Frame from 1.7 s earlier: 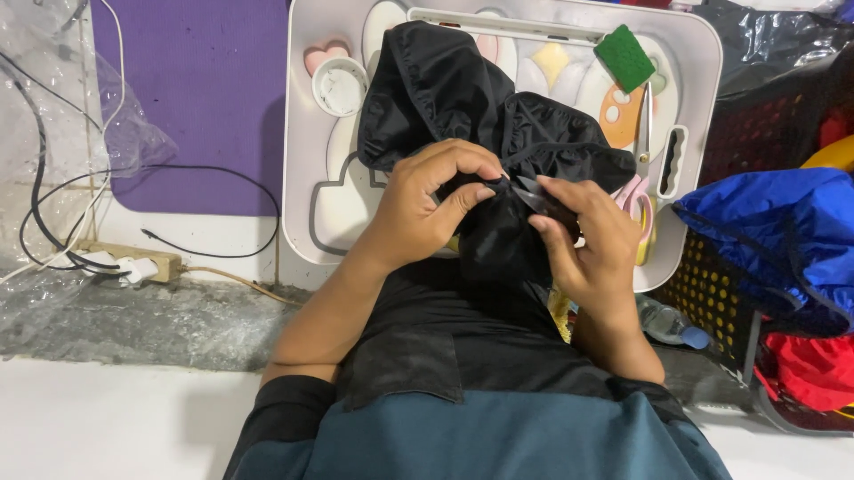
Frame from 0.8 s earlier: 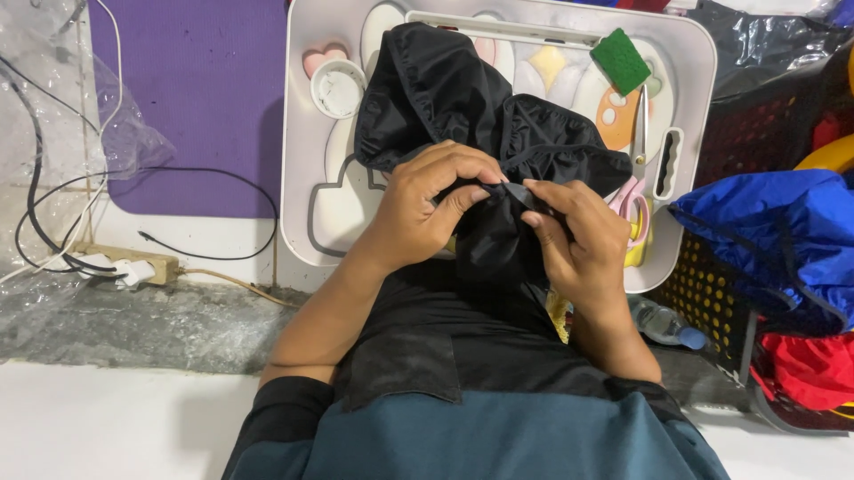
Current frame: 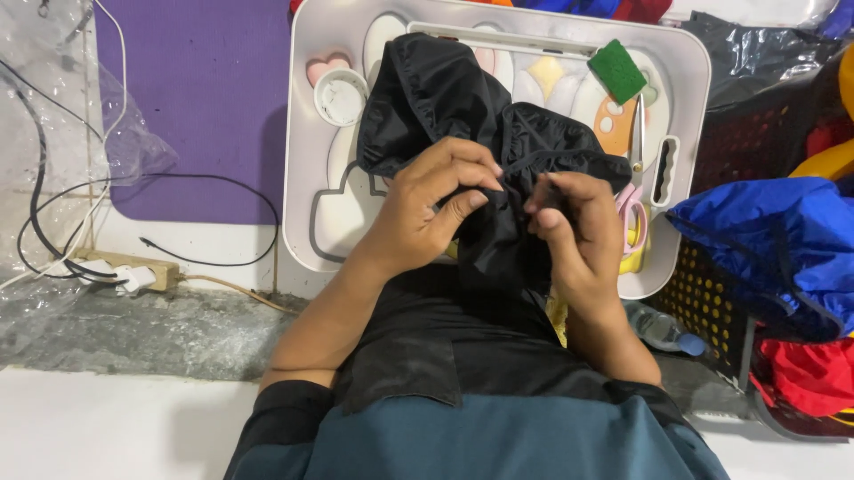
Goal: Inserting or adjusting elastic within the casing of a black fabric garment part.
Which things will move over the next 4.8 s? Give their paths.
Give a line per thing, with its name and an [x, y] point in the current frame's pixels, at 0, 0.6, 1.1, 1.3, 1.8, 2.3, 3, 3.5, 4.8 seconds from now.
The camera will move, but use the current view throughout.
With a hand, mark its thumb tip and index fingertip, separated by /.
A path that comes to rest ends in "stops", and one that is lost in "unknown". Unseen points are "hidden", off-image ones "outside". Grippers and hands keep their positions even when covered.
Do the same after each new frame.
black fabric garment: [491, 163] [493, 170] [502, 170] [498, 177] [528, 165] [535, 168] [536, 172] [542, 173] [548, 179]
black thread snips: [554, 203] [552, 221] [561, 199] [579, 184] [621, 130] [641, 146] [622, 166] [600, 160] [593, 162]
left hand: [489, 192]/[504, 188] [510, 210]/[508, 196] [513, 200]/[513, 191] [515, 177]/[520, 168] [558, 122]/[578, 125] [576, 154]/[594, 133] [562, 146]/[574, 102] [565, 147]/[581, 103] [565, 152]/[584, 99]
right hand: [548, 209]/[548, 182] [523, 215]/[541, 208] [532, 195]/[547, 189] [548, 167]/[567, 165] [587, 122]/[601, 119] [591, 143]/[609, 141] [607, 172]/[639, 140] [600, 171]/[618, 147] [594, 172]/[611, 145]

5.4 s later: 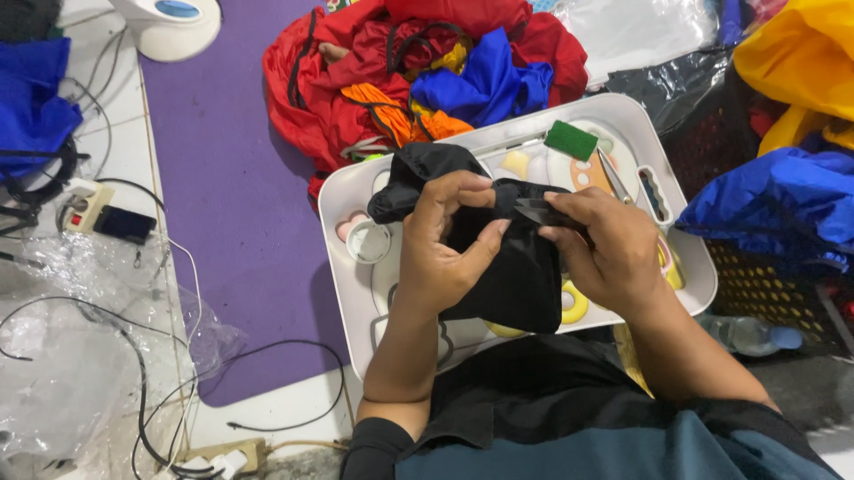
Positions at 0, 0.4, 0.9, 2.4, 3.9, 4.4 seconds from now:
black thread snips: [544, 213] [537, 217] [566, 219] [539, 219] [569, 212] [579, 193]
left hand: [504, 223]/[487, 185] [503, 222]/[484, 185] [513, 226]/[514, 192] [505, 216]/[509, 208] [511, 223]/[503, 205] [521, 227]/[516, 218]
right hand: [548, 223]/[548, 197] [542, 225]/[536, 203] [529, 217]/[526, 214] [547, 220]/[542, 201] [531, 212]/[529, 212] [538, 193]/[531, 198]

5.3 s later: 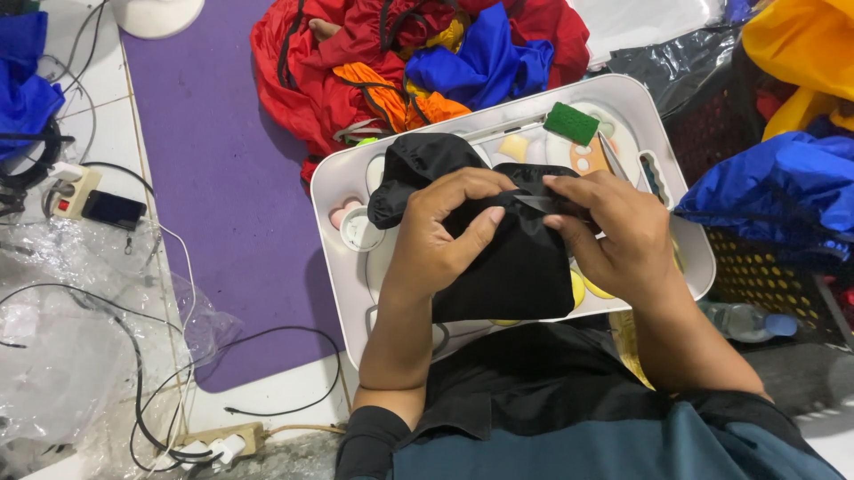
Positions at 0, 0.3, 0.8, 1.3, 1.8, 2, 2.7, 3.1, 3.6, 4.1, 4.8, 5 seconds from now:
black fabric garment: [494, 232] [491, 232] [492, 234] [504, 246] [511, 245] [507, 240] [492, 236] [492, 235] [490, 235] [490, 238] [509, 236] [508, 234]
black thread snips: [547, 204] [541, 201] [581, 221] [594, 207] [603, 181] [579, 170] [543, 196] [544, 196] [545, 195] [605, 202] outside [728, 479]
left hand: [504, 208]/[510, 204] [502, 211]/[509, 202] [512, 220]/[529, 207] [517, 220]/[527, 215] [522, 211]/[530, 192] [510, 200]/[520, 183] [507, 204]/[505, 190] [504, 205]/[505, 191] [502, 203]/[505, 191] [506, 205]/[508, 189] [502, 210]/[503, 188] [500, 210]/[501, 188]
right hand: [546, 207]/[547, 175] [548, 203]/[540, 183] [524, 218]/[545, 188] [540, 196]/[564, 177] [548, 180]/[571, 175] [571, 187]/[589, 148] [548, 197]/[551, 177] [544, 196]/[547, 177] [549, 195]/[551, 176] [580, 214]/[597, 181] outside outside

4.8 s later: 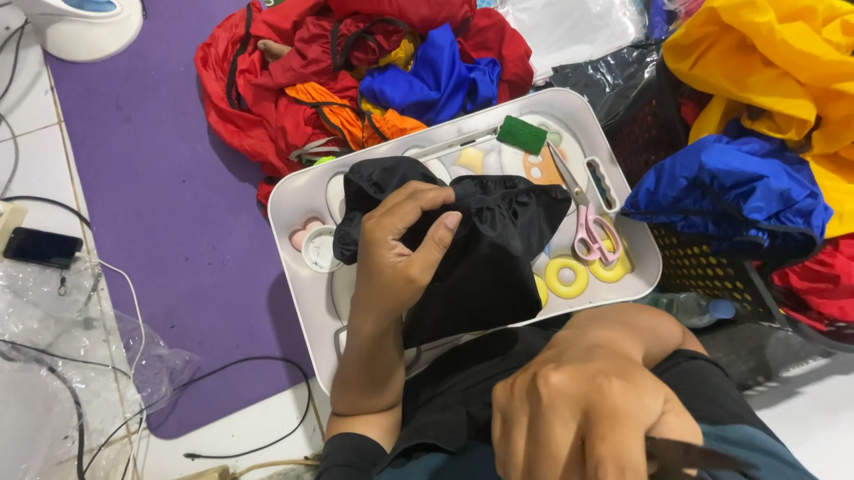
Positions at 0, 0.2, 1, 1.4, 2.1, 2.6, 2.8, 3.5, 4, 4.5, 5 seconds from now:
black thread snips: [687, 459] [675, 447] [529, 232] [526, 234] [529, 236] [516, 263] [522, 268] [531, 271] [528, 252] [520, 245] [532, 245]
left hand: [456, 222]/[455, 201] [454, 222]/[453, 202] [459, 218]/[462, 212] [468, 222]/[465, 221] [462, 217]/[473, 215] [467, 223]/[470, 222] [474, 227]/[472, 215] [468, 222]/[475, 214] [463, 217]/[474, 213] [457, 210]/[472, 204] [466, 219]/[476, 212]
right hand: [631, 477]/[632, 457] [633, 473]/[625, 466] [473, 216]/[481, 210] [483, 216]/[480, 217] [485, 208]/[486, 196] [486, 210]/[475, 207] [495, 209]/[482, 211] [496, 213]/[489, 220] [484, 209]/[488, 203] [477, 209]/[480, 194] [491, 200]/[487, 196]

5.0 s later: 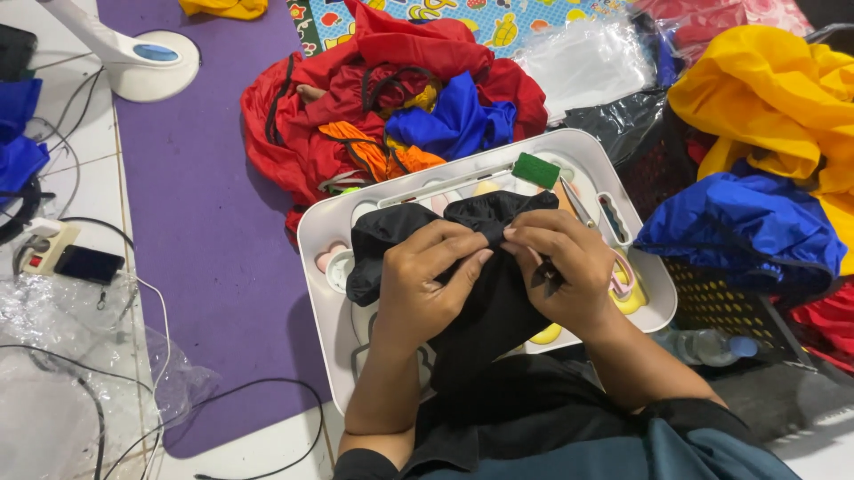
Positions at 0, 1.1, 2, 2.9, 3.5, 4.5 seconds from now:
black fabric garment: [475, 280] [473, 283] [472, 280] [467, 274] [465, 259] [460, 254]
black thread snips: [547, 276] [540, 268] [528, 267] [523, 267] [558, 250] [537, 237]
left hand: [485, 248]/[495, 242] [474, 235]/[479, 232] [474, 241]/[478, 231] [453, 229]/[455, 219] [454, 237]/[466, 225] [457, 232]/[455, 239]
right hand: [510, 232]/[506, 227] [503, 230]/[503, 225] [493, 233]/[490, 231] [490, 264]/[488, 216] [507, 232]/[520, 198] [523, 239]/[519, 190]

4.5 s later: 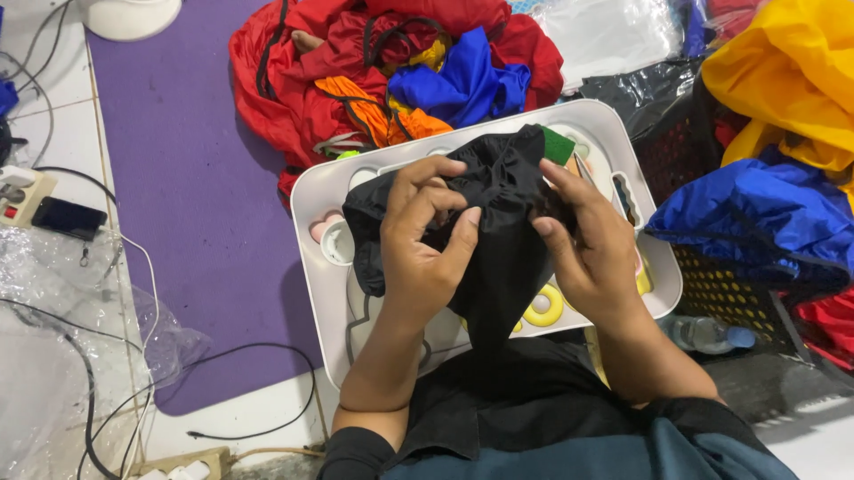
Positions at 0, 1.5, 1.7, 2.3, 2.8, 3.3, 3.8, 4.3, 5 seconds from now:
black fabric garment: [478, 229] [478, 243] [481, 242] [485, 258] [485, 266] stops
black thread snips: [560, 213] [523, 212] [565, 214] [575, 228] [572, 221] [571, 207] [523, 217] [538, 217] [566, 224]
left hand: [475, 204]/[473, 212] [480, 211]/[486, 217] [498, 217]/[499, 219] [509, 231]/[514, 233] [491, 237]/[487, 250] [477, 223]/[487, 219] [478, 219]/[494, 204] [483, 220]/[496, 207] [502, 237]/[512, 238]
right hand: [545, 216]/[545, 160] [529, 219]/[527, 195] [562, 221]/[568, 195] [532, 218]/[534, 234] [534, 211]/[533, 231] [560, 215]/[555, 178] [525, 229]/[527, 201] [539, 223]/[535, 201] [531, 236]/[542, 236]

